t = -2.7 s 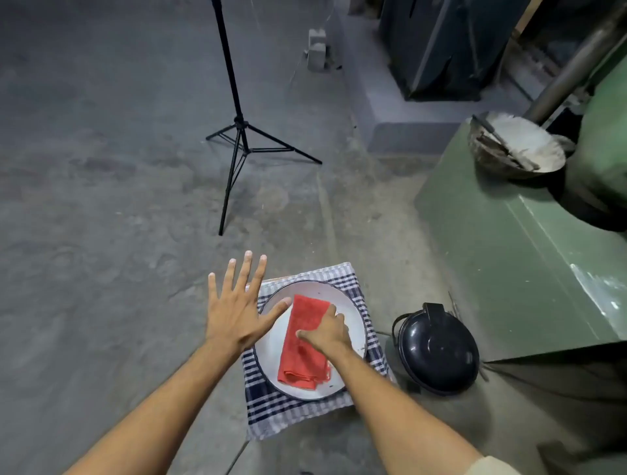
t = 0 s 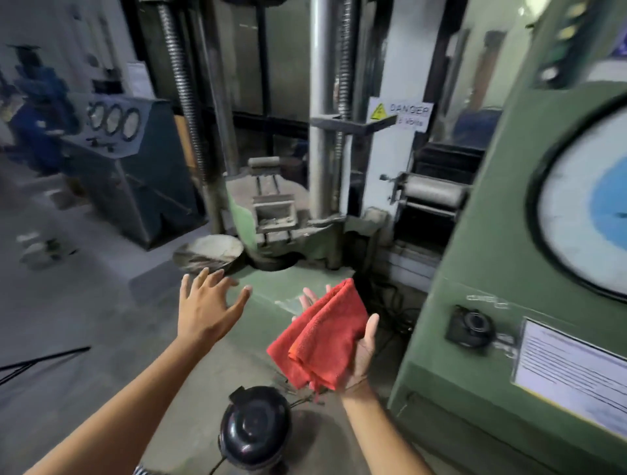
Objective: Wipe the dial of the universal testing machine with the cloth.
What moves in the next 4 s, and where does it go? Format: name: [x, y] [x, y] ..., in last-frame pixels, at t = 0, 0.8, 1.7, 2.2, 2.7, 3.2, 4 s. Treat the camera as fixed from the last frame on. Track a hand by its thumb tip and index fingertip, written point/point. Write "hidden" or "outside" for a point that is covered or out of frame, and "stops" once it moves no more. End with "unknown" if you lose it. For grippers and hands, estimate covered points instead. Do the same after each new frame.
red cloth: [321, 336] outside outside outside outside outside outside
left hand: [258, 287]/[244, 284] outside/[624, 205] outside outside/[621, 99] outside outside [625, 152]/outside
right hand: [390, 302]/[335, 282] outside outside outside outside outside outside

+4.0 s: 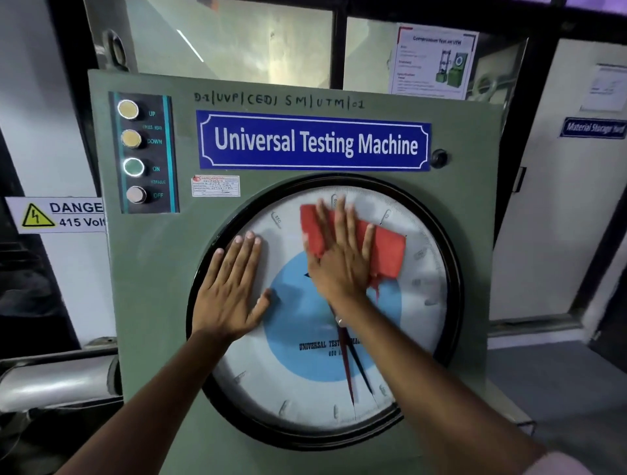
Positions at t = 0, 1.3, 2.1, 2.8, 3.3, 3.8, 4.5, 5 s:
red cloth: [353, 243] [381, 230] [421, 258] [429, 288] [409, 238] [411, 247] [404, 254] [397, 259]
right hand: [310, 239]/[326, 202] [344, 225]/[362, 190] [384, 245]/[408, 217] [393, 266]/[417, 237] [372, 230]/[392, 196] [364, 245]/[384, 211] [367, 252]/[377, 217] [356, 263]/[371, 226]

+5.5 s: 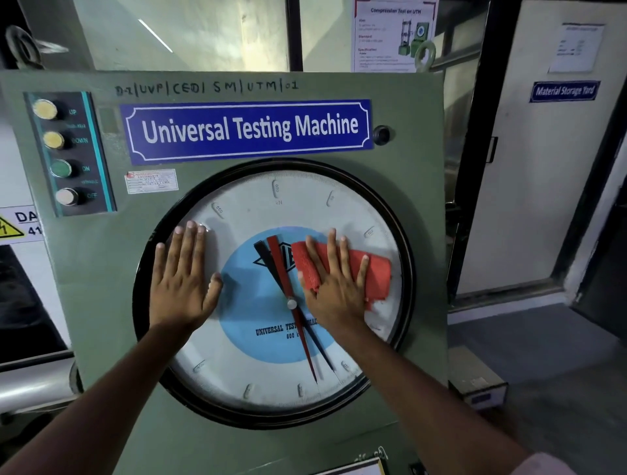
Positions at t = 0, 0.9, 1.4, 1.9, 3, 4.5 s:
red cloth: [342, 271] [318, 201] [263, 201] [286, 190] [380, 325] [265, 225]
left hand: [216, 272]/[193, 230] [211, 270]/[177, 230] [203, 272]/[169, 237] [218, 258]/[183, 219] [247, 236]/[214, 194] [213, 265]/[172, 229]
right hand: [303, 274]/[313, 237] [275, 200]/[290, 161] [216, 213]/[223, 164] [246, 207]/[251, 161] [346, 295]/[379, 279] [237, 254]/[222, 213]

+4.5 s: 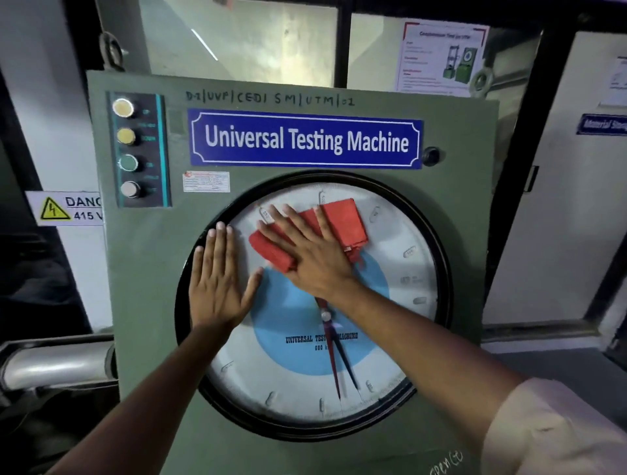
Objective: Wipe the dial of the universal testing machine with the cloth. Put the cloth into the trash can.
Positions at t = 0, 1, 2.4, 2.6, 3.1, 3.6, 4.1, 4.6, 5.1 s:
red cloth: [309, 234] [289, 176] [358, 245] [328, 252] [344, 232] [208, 285] outside hidden hidden
left hand: [255, 268]/[222, 230] [250, 273]/[221, 234] [253, 275]/[224, 237] [260, 276]/[229, 237] [270, 244]/[235, 189] [32, 325]/outside unknown
right hand: [278, 260]/[270, 218] [248, 189]/[256, 157] [310, 238]/[334, 206] [290, 264]/[294, 225] [339, 196]/[342, 154] [160, 254]/[165, 210] outside unknown

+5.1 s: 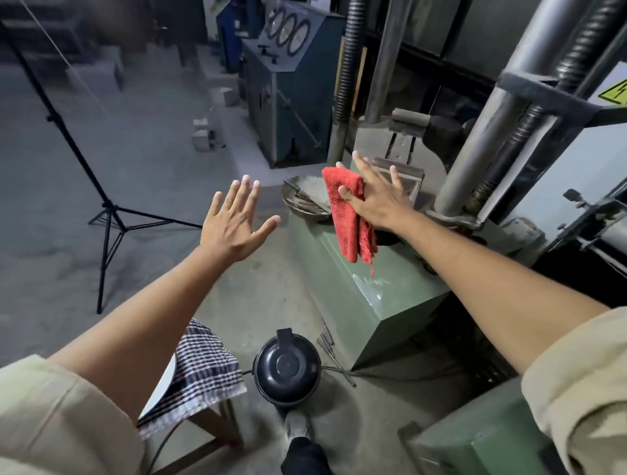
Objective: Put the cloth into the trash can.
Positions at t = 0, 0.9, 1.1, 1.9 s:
red cloth: [349, 213] [313, 345] [310, 380] [285, 348]
left hand: [276, 216]/[254, 181] [279, 305]/[264, 283] [274, 326]/[259, 307] [266, 338]/[250, 323]
right hand: [340, 188]/[342, 161] [299, 340]/[293, 325] [296, 367]/[290, 354] [286, 352]/[287, 335]

